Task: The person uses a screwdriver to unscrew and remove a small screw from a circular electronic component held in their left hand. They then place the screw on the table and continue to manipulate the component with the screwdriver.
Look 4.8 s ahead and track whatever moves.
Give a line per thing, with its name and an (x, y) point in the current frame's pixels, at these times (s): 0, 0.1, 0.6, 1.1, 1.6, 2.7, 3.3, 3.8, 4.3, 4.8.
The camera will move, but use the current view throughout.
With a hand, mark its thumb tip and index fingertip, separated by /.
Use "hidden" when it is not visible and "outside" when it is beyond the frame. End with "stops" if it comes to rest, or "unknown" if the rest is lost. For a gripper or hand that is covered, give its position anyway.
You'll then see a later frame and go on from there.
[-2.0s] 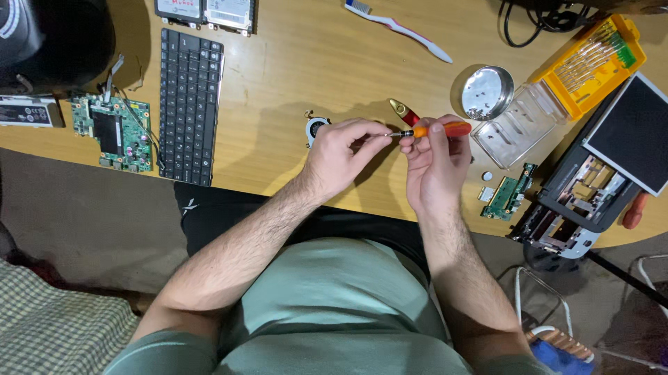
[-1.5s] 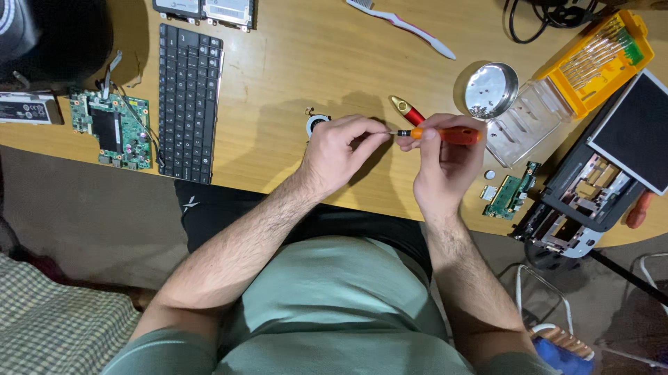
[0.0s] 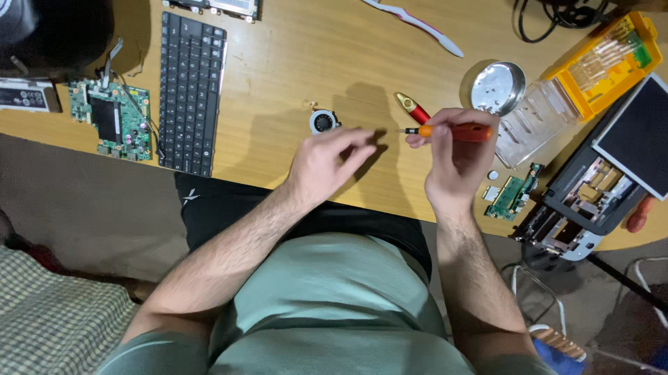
orange-handled screwdriver: (443, 131) (438, 133) (399, 129) (374, 117) (354, 115) (346, 120) (349, 117) stops
left hand: (370, 148)/(375, 135) (356, 162)/(357, 160) (327, 139)/(333, 128) (328, 143)/(333, 133) (322, 137)/(330, 129) (318, 131)/(319, 125) (323, 136)/(323, 126) stops
right hand: (442, 126)/(453, 123) (445, 124)/(446, 123) (399, 121)/(403, 122) (357, 116)/(365, 113) (339, 114)/(345, 112) (333, 117)/(340, 115) (334, 114)/(340, 112) stops

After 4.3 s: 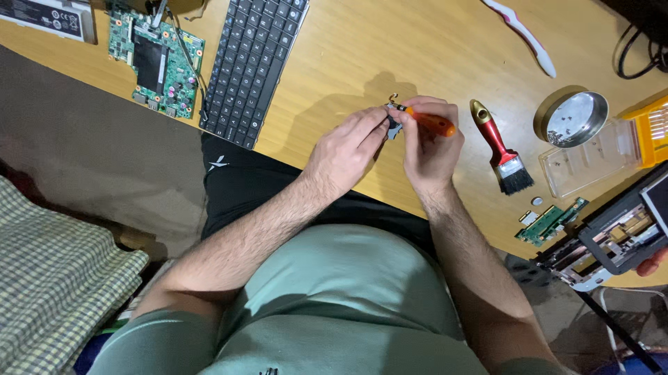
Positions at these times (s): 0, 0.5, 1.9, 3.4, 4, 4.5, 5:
orange-handled screwdriver: (422, 118) (424, 115) (420, 118) (402, 111) (399, 109) (398, 107) (405, 110)
right hand: (406, 112)/(413, 108) (409, 111)/(417, 108) (400, 110)/(410, 108) (406, 119)/(426, 119) (413, 107)/(423, 108) (401, 109)/(422, 113) (412, 120)/(420, 123)

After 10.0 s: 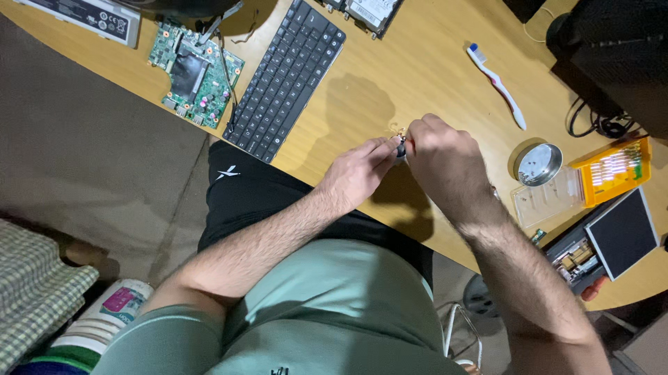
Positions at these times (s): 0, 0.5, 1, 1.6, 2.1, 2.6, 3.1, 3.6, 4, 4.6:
orange-handled screwdriver: (408, 141) (403, 137) (442, 143) (449, 199) (470, 308) (473, 326) (480, 321) (477, 324) (474, 323) (473, 310)
small round laptop cooling fan: (400, 149) (399, 151) (401, 149) (411, 200) (410, 306) (415, 348) (405, 339) (404, 338) (405, 331) (405, 317)
left hand: (396, 161)/(402, 147) (394, 157)/(399, 149) (392, 158)/(396, 153) (401, 213)/(408, 200) (403, 329)/(402, 303) (417, 361)/(414, 338) (417, 354)/(418, 337) (418, 353)/(419, 336) (414, 348)/(417, 330) (413, 319)/(405, 319)
right hand: (415, 142)/(419, 148) (422, 138)/(422, 149) (427, 150)/(445, 157) (395, 210)/(432, 205) (402, 335)/(450, 310) (421, 345)/(456, 330) (421, 332)/(459, 329) (419, 334)/(458, 330) (418, 328)/(456, 328) (418, 328)/(454, 313)

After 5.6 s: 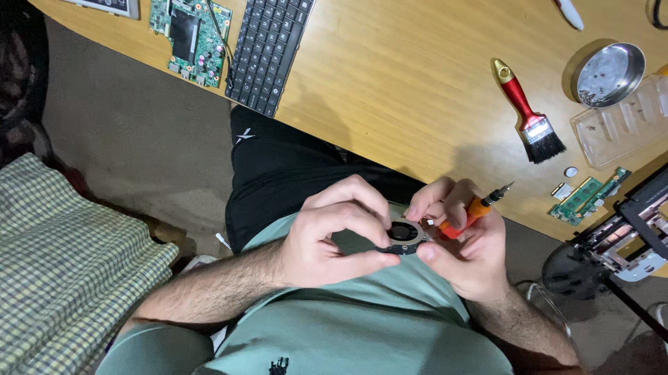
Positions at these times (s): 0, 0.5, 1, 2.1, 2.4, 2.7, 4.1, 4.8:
orange-handled screwdriver: (473, 211) (476, 188) (473, 129) (556, 49) (560, 48) (521, 87) (462, 107) (462, 107)
small round laptop cooling fan: (401, 236) (405, 196) (417, 102) (419, 96) (418, 97) (419, 94) (422, 89) (423, 87)
left hand: (398, 259)/(387, 243) (410, 226)/(403, 197) (416, 114)/(416, 105) (419, 113)/(417, 94) (418, 113)/(417, 93) (420, 111)/(416, 92) (423, 103)/(423, 101) (426, 106)/(423, 101)
right hand: (423, 245)/(455, 230) (416, 209)/(460, 200) (479, 137)/(475, 130) (531, 39)/(553, 38) (536, 35)/(558, 35) (495, 81)/(515, 79) (441, 105)/(454, 103) (442, 104)/(456, 103)

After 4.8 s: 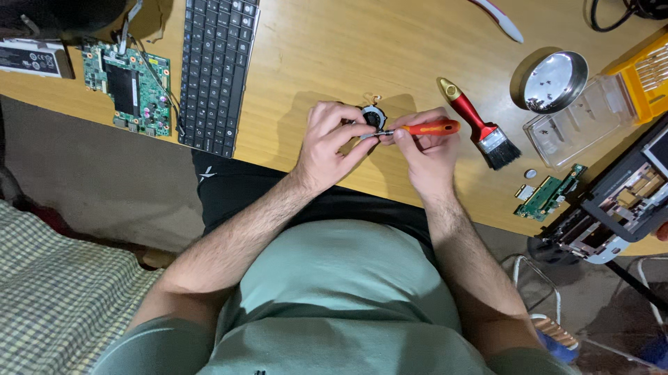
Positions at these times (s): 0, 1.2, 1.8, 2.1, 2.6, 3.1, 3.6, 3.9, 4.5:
orange-handled screwdriver: (414, 129) (426, 123) (426, 123) (427, 121) (427, 119) (428, 118) (424, 124) (424, 126) (423, 131)
left hand: (378, 136)/(374, 132) (379, 137)/(383, 127) (378, 137)/(386, 122) stops
right hand: (396, 128)/(409, 126) (403, 118)/(422, 116) (402, 118)/(421, 117) (403, 115)/(421, 114) (405, 114)/(422, 112) (403, 112)/(421, 110) (398, 116)/(418, 115) (399, 118)/(420, 117) (400, 122)/(420, 121)

